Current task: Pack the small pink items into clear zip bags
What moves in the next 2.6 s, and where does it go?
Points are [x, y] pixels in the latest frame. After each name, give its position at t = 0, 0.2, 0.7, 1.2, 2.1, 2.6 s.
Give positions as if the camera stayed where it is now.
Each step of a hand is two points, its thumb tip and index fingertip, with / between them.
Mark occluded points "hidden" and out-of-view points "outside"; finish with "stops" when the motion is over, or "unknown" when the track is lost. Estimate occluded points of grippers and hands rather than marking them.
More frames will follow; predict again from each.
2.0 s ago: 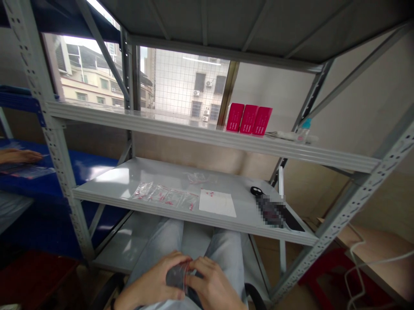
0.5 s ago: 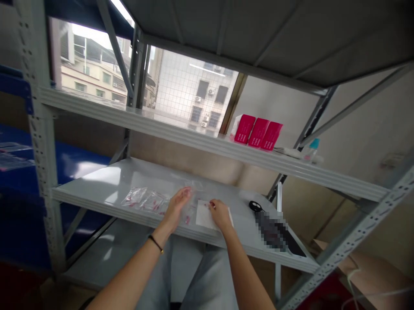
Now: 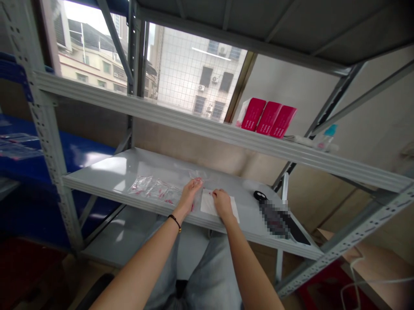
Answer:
small pink items: [212, 194] [210, 192] [205, 185] [204, 183] hidden hidden
right hand: [215, 193]/[212, 194] [212, 192]/[210, 192] [203, 186]/[204, 184] [201, 183]/[202, 182] [217, 193]/[213, 193] [216, 193]/[214, 194]

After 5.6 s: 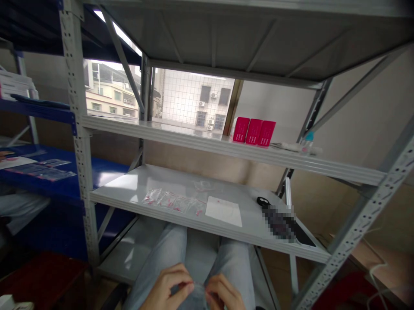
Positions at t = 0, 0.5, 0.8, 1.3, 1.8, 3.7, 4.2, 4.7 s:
clear zip bag: [197, 294] [197, 284] [201, 292] [200, 299] [187, 193] hidden [199, 187] [199, 187]
clear zip bag: [203, 186] [203, 186] [203, 186] [203, 186] [203, 186] [210, 176] [192, 258] [190, 278]
left hand: [195, 286]/[194, 296] [194, 277]/[192, 288] [197, 285]/[195, 297] [199, 294]/[198, 307] [184, 191]/[182, 197] [207, 182]/[210, 179] [185, 262]/[195, 261] [184, 273]/[193, 277]

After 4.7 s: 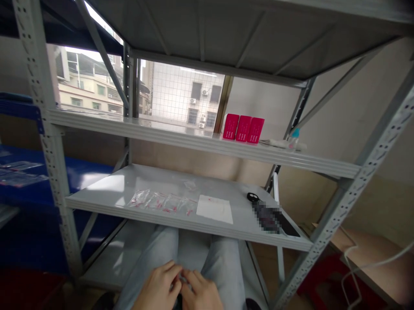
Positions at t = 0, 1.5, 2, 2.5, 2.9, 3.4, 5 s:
clear zip bag: [181, 279] [181, 182] stops
clear zip bag: [190, 208] [190, 208] [190, 208] [190, 208] [190, 208] [190, 208] [192, 231]
left hand: [175, 276]/[184, 278] [185, 227]/[191, 225] [163, 255]/[162, 238] [161, 264]/[162, 245] [167, 258]/[165, 239] [165, 252]/[165, 230] [186, 224]/[188, 227]
right hand: [182, 285]/[179, 285] [223, 278]/[218, 280] [221, 277]/[218, 272] [237, 273]/[234, 264] [226, 279]/[222, 280] [220, 265]/[221, 273] unknown

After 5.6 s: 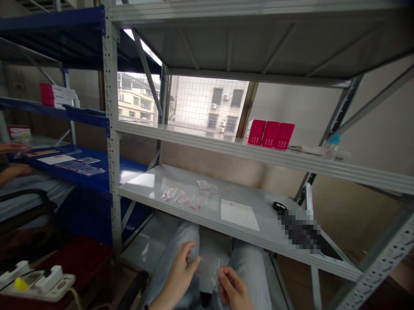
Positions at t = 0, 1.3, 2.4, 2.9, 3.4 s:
clear zip bag: [209, 267] [212, 275] [210, 275] [210, 275] [213, 263]
left hand: [202, 257]/[202, 251] [214, 266]/[215, 278] [205, 270]/[209, 277] [207, 273]/[209, 283] [217, 281]/[216, 298]
right hand: [220, 272]/[218, 281] [214, 273]/[212, 284] [216, 275]/[214, 279] [217, 278]/[210, 287] [220, 270]/[216, 259]

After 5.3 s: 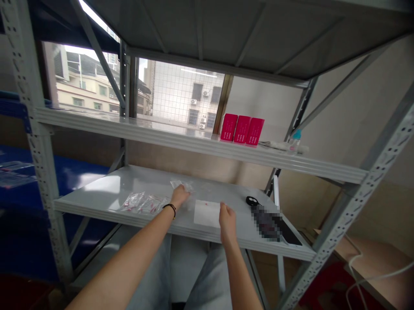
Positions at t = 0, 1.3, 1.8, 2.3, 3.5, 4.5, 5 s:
clear zip bag: hidden [168, 203] [182, 228] [188, 264] [183, 264] [193, 253] [175, 257]
small pink items: [224, 209] [208, 198] [208, 207] stops
left hand: [188, 193]/[188, 190] [168, 205]/[170, 204] [171, 220]/[174, 222] [183, 263]/[187, 261] [181, 262]/[183, 272] [187, 262]/[186, 286] [178, 247]/[176, 240]
right hand: [220, 202]/[219, 213] [206, 196]/[207, 199] [192, 226]/[189, 235] [191, 260]/[188, 270] [185, 259]/[182, 271] [193, 263]/[189, 257] [189, 263]/[186, 260]

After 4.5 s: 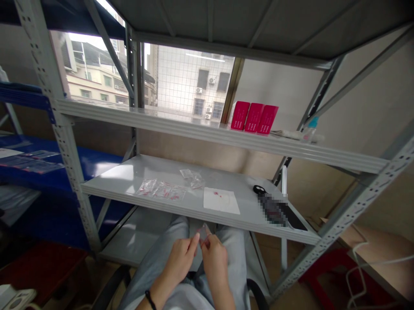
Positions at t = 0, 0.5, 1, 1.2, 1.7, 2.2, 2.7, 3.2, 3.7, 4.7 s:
clear zip bag: [204, 232] [189, 235] [194, 236] [195, 238] [191, 214] [179, 176] stops
clear zip bag: [175, 194] [175, 194] [175, 194] [175, 194] [175, 194] [175, 194] [176, 197] [178, 193] [192, 211] [198, 227]
small pink items: hidden [189, 241] [196, 246] [199, 247] [205, 251] [231, 214] [218, 191] [218, 190] [219, 197] [219, 197]
left hand: [200, 240]/[199, 258] [191, 227]/[189, 221] [202, 239]/[198, 230] [199, 235]/[201, 231] [191, 210]/[192, 208] [179, 164]/[177, 164] [185, 199]/[183, 200] [183, 191]/[185, 191] [186, 206]/[188, 207] [196, 228]/[199, 236]

